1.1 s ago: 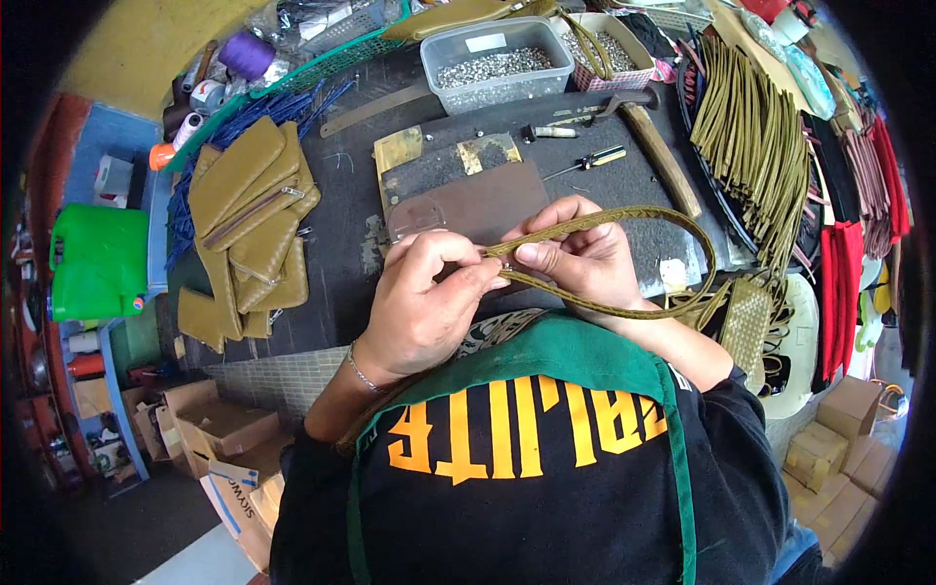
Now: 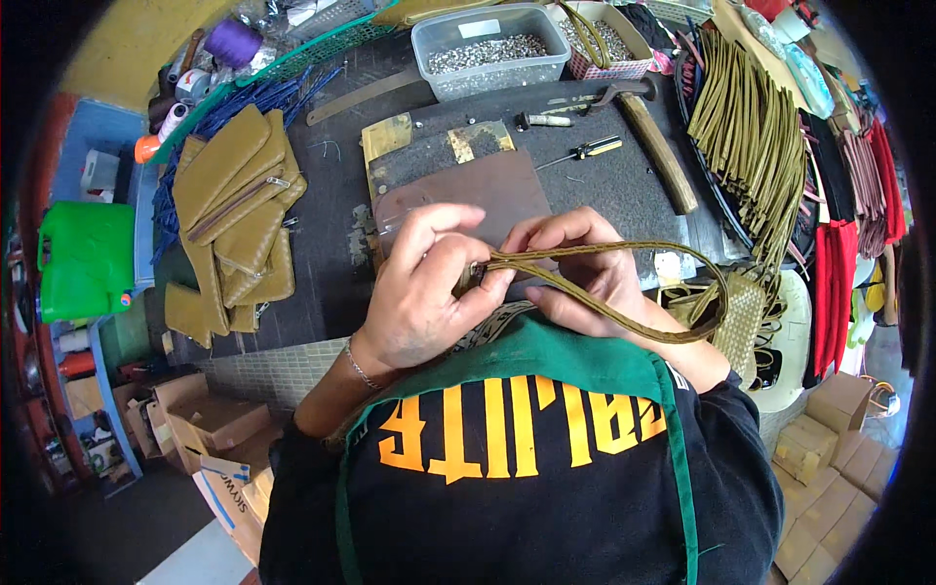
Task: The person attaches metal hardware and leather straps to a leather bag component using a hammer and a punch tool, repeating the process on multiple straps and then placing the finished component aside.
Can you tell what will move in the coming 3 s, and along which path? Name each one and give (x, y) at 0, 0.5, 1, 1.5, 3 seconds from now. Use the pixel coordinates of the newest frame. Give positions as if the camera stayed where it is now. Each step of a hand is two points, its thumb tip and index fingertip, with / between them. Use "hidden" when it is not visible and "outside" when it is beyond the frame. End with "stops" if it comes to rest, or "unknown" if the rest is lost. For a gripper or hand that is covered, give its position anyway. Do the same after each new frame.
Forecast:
olive leather strap loop: (614, 247) (620, 244) (627, 225) (597, 199) (623, 286)
left hand: (502, 269)/(485, 250) (501, 276)/(494, 258) (504, 296)/(491, 284) (475, 307)/(485, 281) (503, 320)/(506, 304)
right hand: (527, 286)/(534, 246) (509, 266)/(530, 233) (549, 282)/(526, 258) (502, 74)/(506, 71) (527, 292)/(515, 289)

